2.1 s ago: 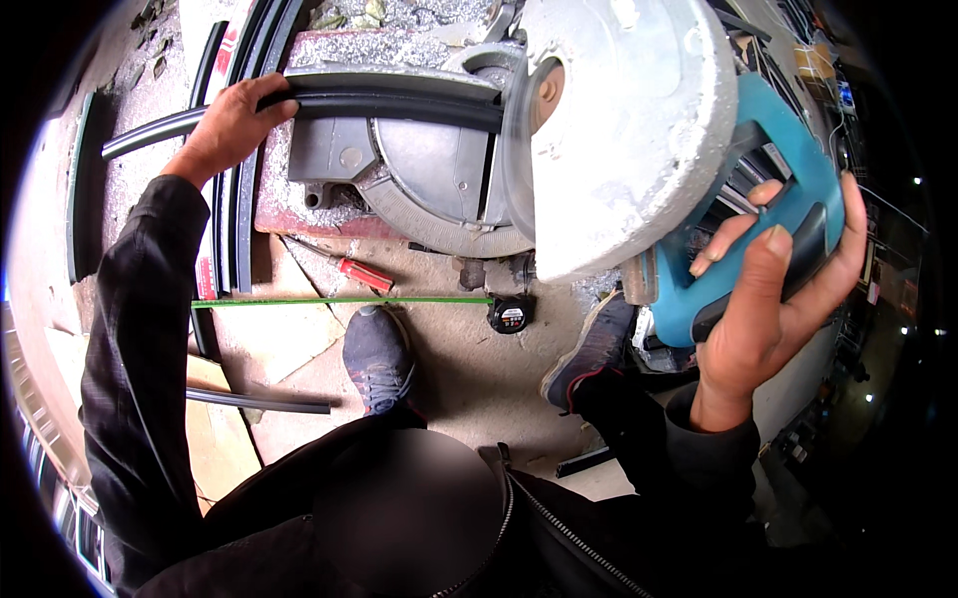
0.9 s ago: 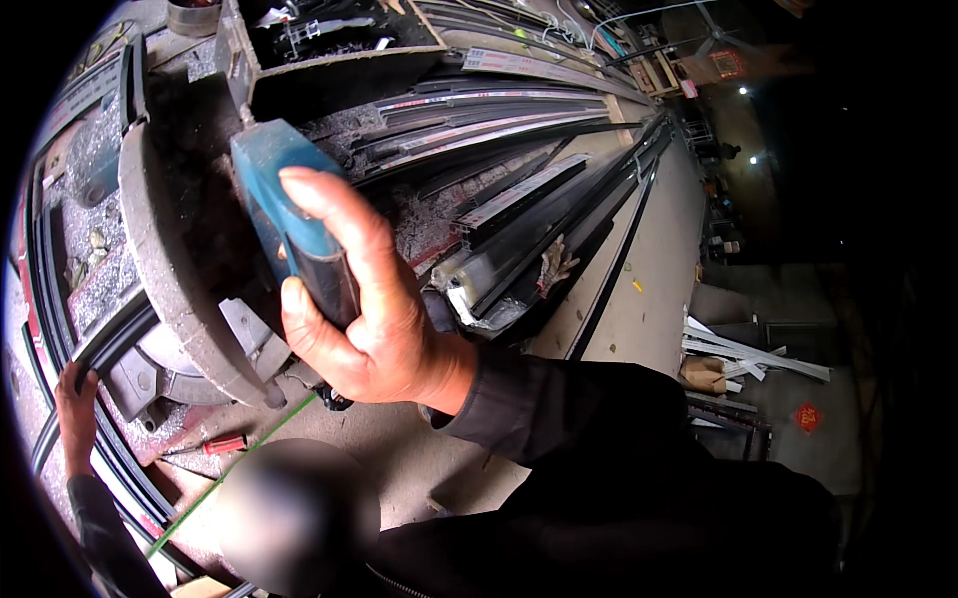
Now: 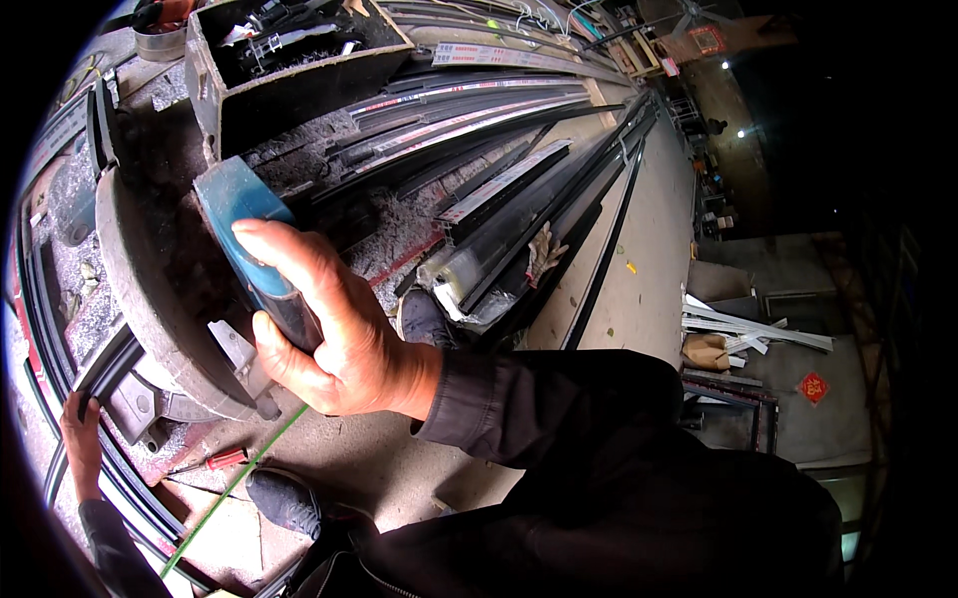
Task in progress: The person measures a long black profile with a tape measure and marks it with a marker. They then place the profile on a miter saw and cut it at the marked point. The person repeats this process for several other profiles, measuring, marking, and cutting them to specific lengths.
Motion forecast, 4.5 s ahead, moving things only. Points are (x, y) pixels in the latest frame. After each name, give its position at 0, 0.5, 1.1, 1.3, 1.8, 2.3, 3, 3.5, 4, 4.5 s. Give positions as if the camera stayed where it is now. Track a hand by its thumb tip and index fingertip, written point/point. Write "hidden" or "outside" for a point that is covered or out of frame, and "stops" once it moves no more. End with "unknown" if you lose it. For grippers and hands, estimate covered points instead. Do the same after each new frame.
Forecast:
miter saw with teal handle: (183, 262) (184, 268) (186, 271) (187, 275) (194, 281) (226, 280) (206, 165) (171, 181) (154, 158) (155, 112)
black profile: (90, 384) (88, 386) (86, 386) (85, 386) (83, 388) (91, 383) (109, 433) (139, 492) (181, 556) (215, 584)
left hand: (88, 402)/(83, 395) (87, 403)/(79, 395) (86, 402)/(79, 393) (86, 401)/(77, 391) (85, 401)/(80, 395) (89, 400)/(80, 389) (103, 460)/(97, 451) (134, 529)/(124, 512) outside/(161, 575) outside
right hand: (266, 323)/(254, 228) (269, 336)/(260, 248) (269, 340)/(263, 259) (277, 348)/(271, 275) (283, 356)/(279, 294) (296, 358)/(300, 299) outside unknown

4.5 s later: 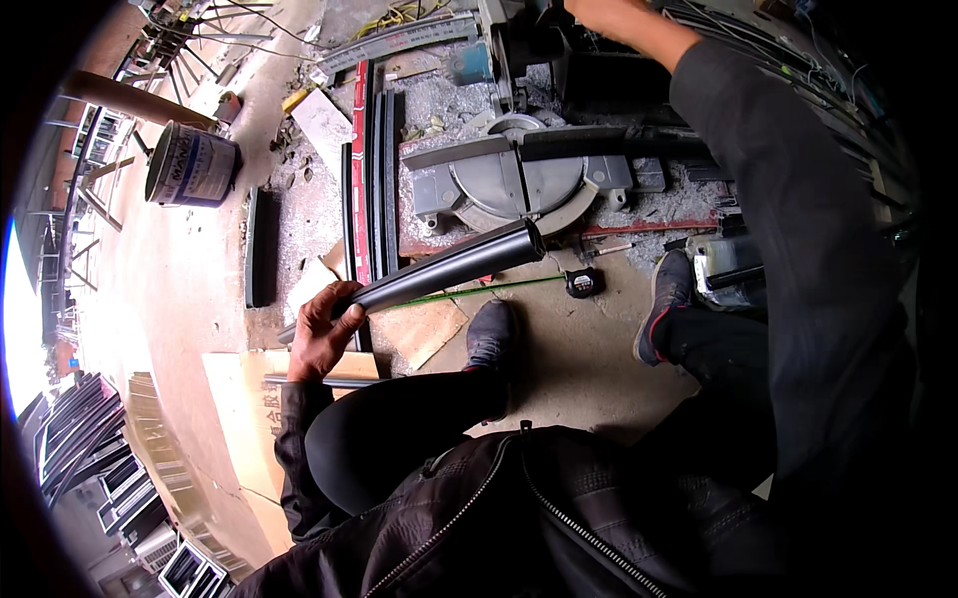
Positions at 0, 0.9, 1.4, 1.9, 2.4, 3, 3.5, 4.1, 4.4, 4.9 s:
black profile: (401, 286) (408, 264) (413, 287) (420, 318) (394, 339) stops
left hand: (363, 309)/(356, 295) (374, 296)/(371, 268) (392, 309)/(388, 289) (418, 327)/(412, 314) (354, 340)/(344, 338) (381, 384)/(388, 402) (380, 387)/(387, 400) (375, 378)/(381, 383) stops
right hand: outside (602, 314)/(615, 305) (565, 334)/(598, 317) (541, 320)/(571, 325) (484, 322)/(504, 333) (492, 317)/(503, 318) (488, 311)/(496, 310) (483, 308)/(484, 305) stops

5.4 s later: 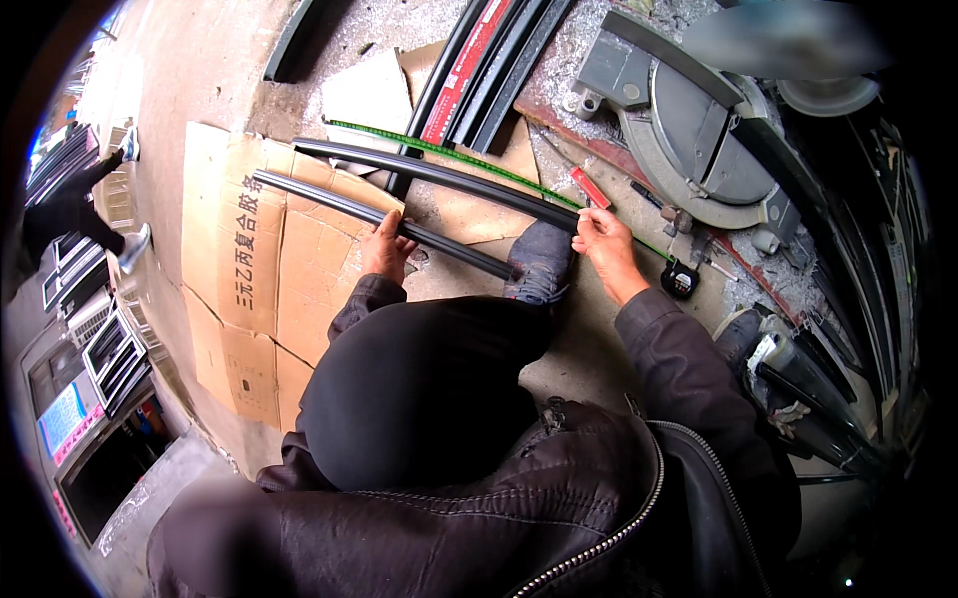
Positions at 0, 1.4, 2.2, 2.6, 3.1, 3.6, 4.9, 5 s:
black profile: (442, 175) (435, 174) (435, 174) (435, 174) (435, 174) (434, 175) (472, 187) (469, 186)
black profile: (385, 220) (404, 212) (373, 220) (374, 224) (368, 228) (207, 360) stops
black tape measure with green tape: (678, 280) (673, 270) (667, 279) (666, 277) (665, 277) (660, 272) stops
left hand: (393, 212)/(396, 216) (388, 202)/(395, 206) (381, 211)/(385, 220) (386, 222)/(386, 229) (374, 224)/(355, 230) (434, 175)/(430, 189) (483, 199)/(490, 204) (484, 201)/(492, 209)
right hand: (578, 215)/(575, 212) (650, 266)/(666, 242) (657, 285)/(669, 250) (654, 280)/(660, 254) (656, 278)/(657, 256) (652, 270)/(657, 246) (550, 249)/(561, 262) (549, 252)/(562, 272)

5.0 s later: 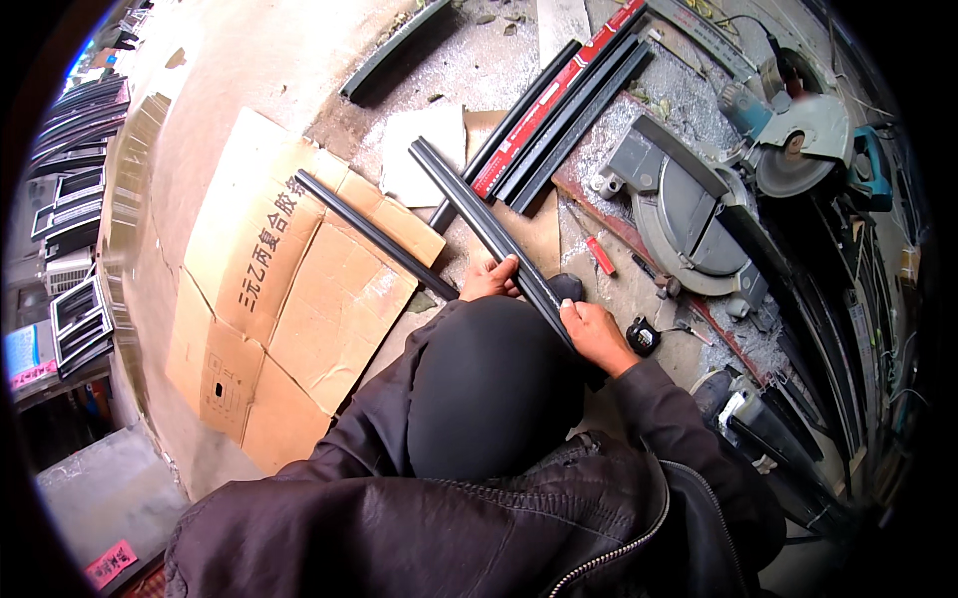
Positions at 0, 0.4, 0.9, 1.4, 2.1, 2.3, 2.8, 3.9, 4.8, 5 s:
black profile: (497, 242) (501, 233) (456, 167) (425, 124) (572, 60) (591, 66) (582, 48) (766, 238) (801, 200) (808, 230)
black profile: hidden (534, 247) (588, 250) (624, 275) (591, 266) (594, 272) (614, 286) (775, 316) (860, 285) (845, 290)
left hand: (512, 254)/(517, 263) (525, 256)/(534, 265) (497, 207)/(497, 213) (463, 133)/(458, 136) (614, 61)/(605, 45) (631, 73)/(623, 61) (641, 45)/(625, 63) (750, 273)/(745, 235) (800, 259)/(789, 212) (806, 281)/(800, 234)
right hand: (565, 301)/(569, 322) (597, 308)/(601, 325) (624, 355)/(634, 356) (639, 345)/(632, 356) (605, 354)/(614, 358) (606, 361)/(615, 363) (629, 364)/(645, 361) (797, 376)/(820, 370) (876, 371)/(891, 351) (840, 340)/(852, 315)

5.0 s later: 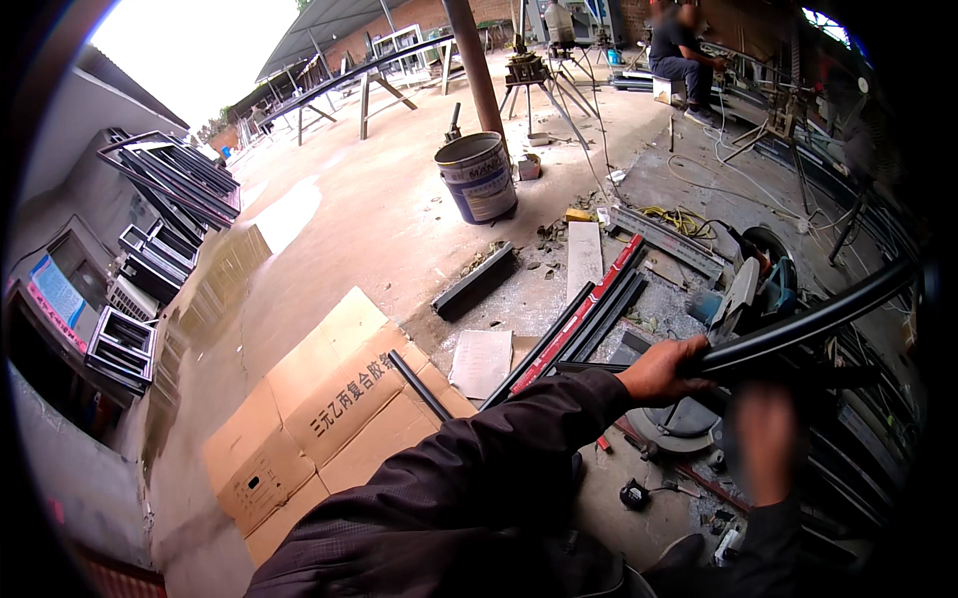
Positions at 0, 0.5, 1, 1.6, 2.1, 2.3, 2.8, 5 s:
black profile: (718, 359) (728, 374) (706, 341) (708, 337) (678, 315) (670, 299) (645, 284) (582, 334)
black profile: (741, 377) (767, 387) (773, 397) (782, 397) (775, 405) (787, 405) (839, 401) (714, 496)
left hand: (708, 386)/(696, 360) (706, 402)/(699, 378) (687, 374)/(675, 363) (681, 370)/(675, 355) (676, 347)/(668, 336) (668, 333)/(659, 324) (649, 312)/(639, 300) (580, 353)/(567, 361)
right hand: (748, 408)/(756, 390) (752, 386)/(746, 397) (766, 387)/(775, 380) (769, 394)/(772, 384) (767, 400)/(771, 391) (775, 401)/(781, 392) (816, 407)/(832, 398) (812, 374)/(809, 380)

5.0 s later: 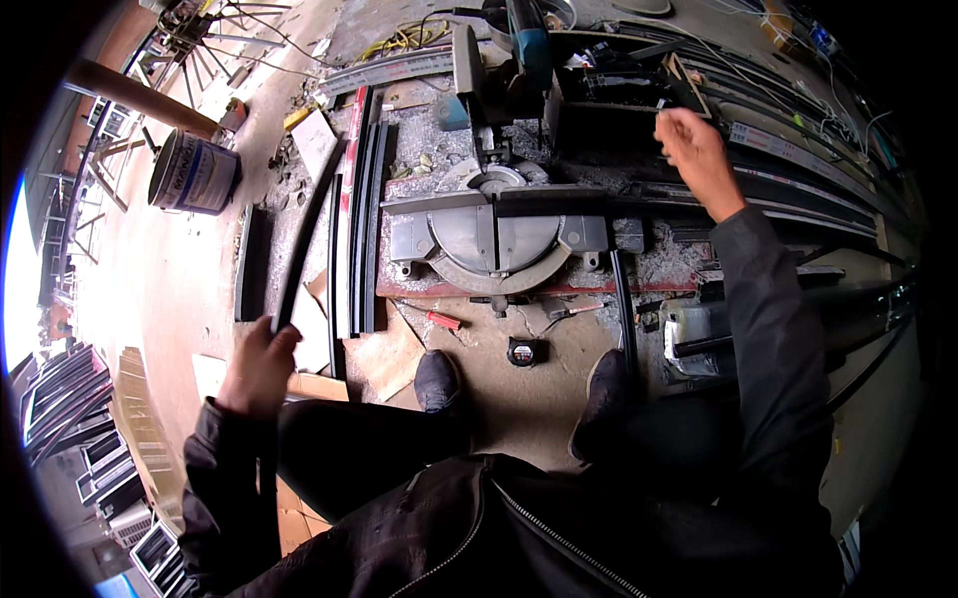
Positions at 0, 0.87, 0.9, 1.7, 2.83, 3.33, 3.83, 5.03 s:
miter saw with teal handle: (498, 78) (488, 86) (495, 83) (503, 85) (512, 91) (511, 93) (504, 99) (506, 102)
black profile: (284, 306) (444, 299) (451, 296) (468, 294) stops
left hand: (294, 331)/(297, 341) (454, 371)/(438, 371) (455, 373)/(438, 372) (474, 367)/(456, 373) stops
right hand: (656, 119)/(658, 126) outside/(511, 12) outside/(510, 12) outside/(524, 6) outside/(535, 4) outside/(535, 8) outside/(527, 13) outside/(531, 18)

